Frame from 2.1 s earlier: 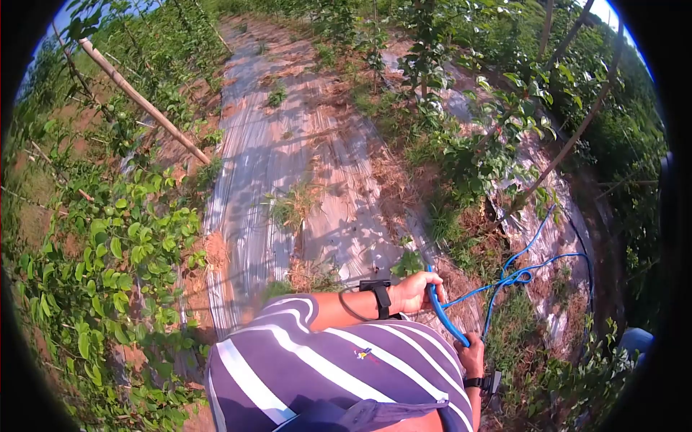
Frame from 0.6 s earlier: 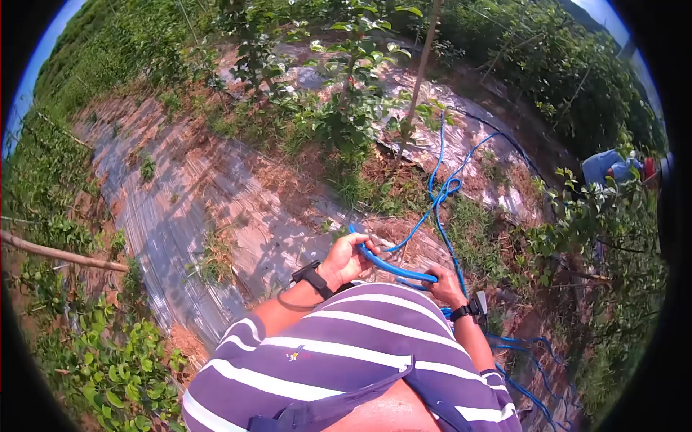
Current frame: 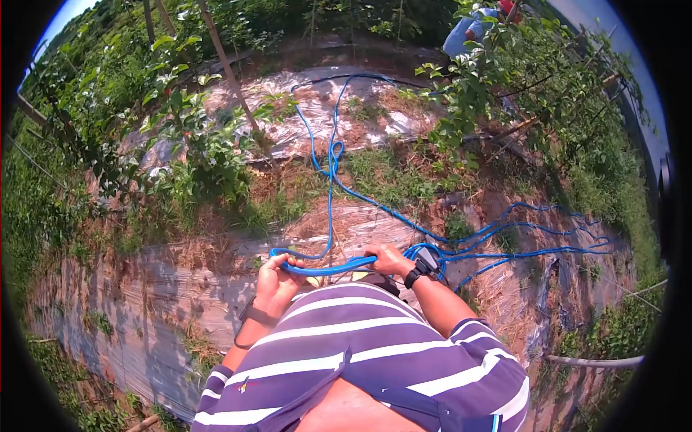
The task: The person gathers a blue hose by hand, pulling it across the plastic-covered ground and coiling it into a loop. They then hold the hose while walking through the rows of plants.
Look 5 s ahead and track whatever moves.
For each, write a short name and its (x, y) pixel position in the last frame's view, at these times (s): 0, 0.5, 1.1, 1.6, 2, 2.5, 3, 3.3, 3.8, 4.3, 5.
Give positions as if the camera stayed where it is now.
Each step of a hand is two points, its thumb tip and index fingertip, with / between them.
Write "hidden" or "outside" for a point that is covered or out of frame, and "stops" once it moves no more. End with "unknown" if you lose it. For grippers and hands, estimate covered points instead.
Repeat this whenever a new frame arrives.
blue hose: (328, 271) (306, 272) (316, 280) (327, 283) (322, 276) (312, 272) (308, 276) stops
left hand: (283, 254)/(286, 257) (268, 237)/(269, 241) (286, 242)/(286, 247) (308, 246)/(306, 248) (304, 241)/(302, 242) (285, 235)/(284, 239) (276, 238)/(276, 244) stops
right hand: (371, 263)/(366, 258) (346, 286)/(348, 282) (348, 297)/(349, 291) (355, 301)/(357, 295) (354, 298)/(353, 291) (344, 289)/(344, 284) (339, 289)/(341, 285) stops

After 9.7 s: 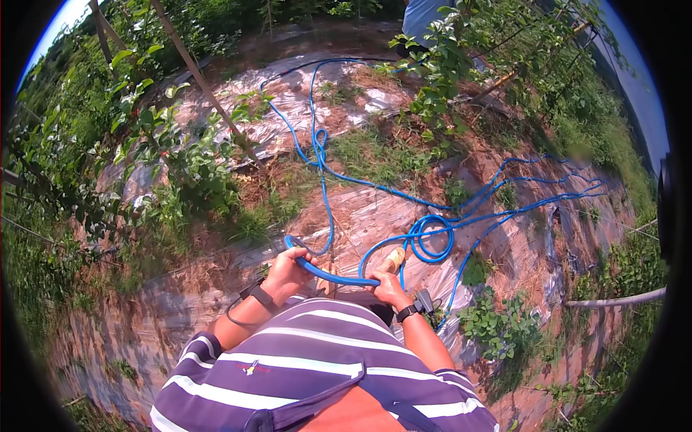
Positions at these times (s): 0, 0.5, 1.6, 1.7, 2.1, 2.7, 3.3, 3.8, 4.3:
blue hose: (338, 280) (338, 280) (337, 280) (337, 280) (338, 280) (337, 279) (362, 258) (375, 254) (403, 243)
left hand: (303, 248)/(306, 253) (301, 249)/(304, 254) (302, 250)/(304, 254) (302, 250)/(304, 253) (303, 249)/(305, 253) (302, 248)/(304, 252) (306, 231)/(307, 236) (328, 218)/(329, 224) (369, 209)/(371, 214)
right hand: (366, 286)/(367, 280) (366, 287)/(367, 280) (365, 288)/(367, 281) (366, 288)/(367, 281) (366, 287)/(367, 281) (365, 287)/(366, 281) (411, 263)/(410, 255) (416, 270)/(414, 263) (429, 259)/(429, 253)

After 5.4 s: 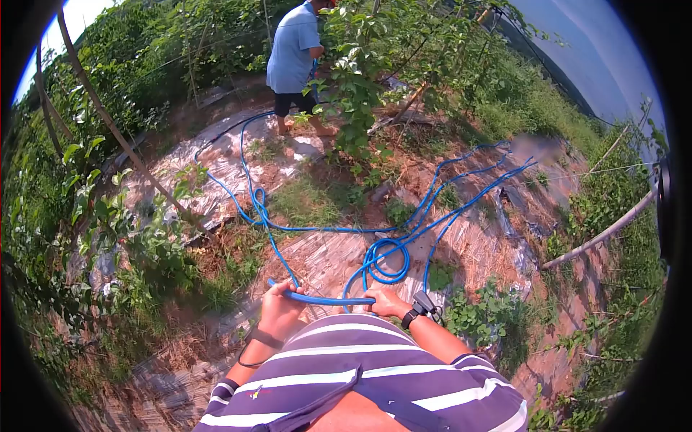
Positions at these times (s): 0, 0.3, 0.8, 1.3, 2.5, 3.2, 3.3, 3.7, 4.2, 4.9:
left hand: (286, 283)/(288, 286) (289, 285)/(291, 289) (300, 282)/(302, 286) (301, 284)/(304, 287) (298, 282)/(302, 284) stops

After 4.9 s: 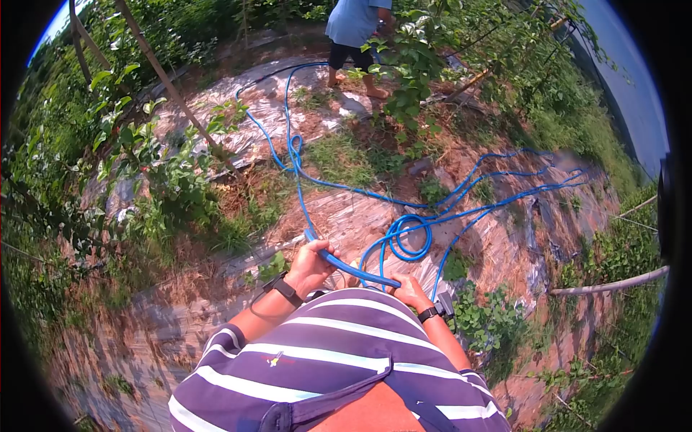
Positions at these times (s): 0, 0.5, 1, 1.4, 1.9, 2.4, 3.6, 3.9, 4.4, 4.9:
blue hose: (360, 273) (357, 273) (356, 273) (365, 257) (384, 253) (325, 265) (324, 264) (318, 275) (321, 277) (325, 282)
left hand: (325, 241)/(327, 244) (320, 242)/(324, 245) (322, 240)/(324, 245) (322, 247)/(329, 252) (339, 280)/(348, 262) (316, 273)/(313, 264) (282, 271)/(281, 266) (280, 282)/(280, 277) (286, 285)/(280, 279) (291, 287)/(284, 281)
right hand: (390, 287)/(390, 285) (388, 286)/(388, 282) (386, 288)/(388, 284) (393, 286)/(389, 280) (349, 280)/(349, 275) (337, 280)/(335, 273) (358, 273)/(365, 276) (353, 281)/(355, 280) (352, 287)/(354, 284) (353, 291)/(354, 290)

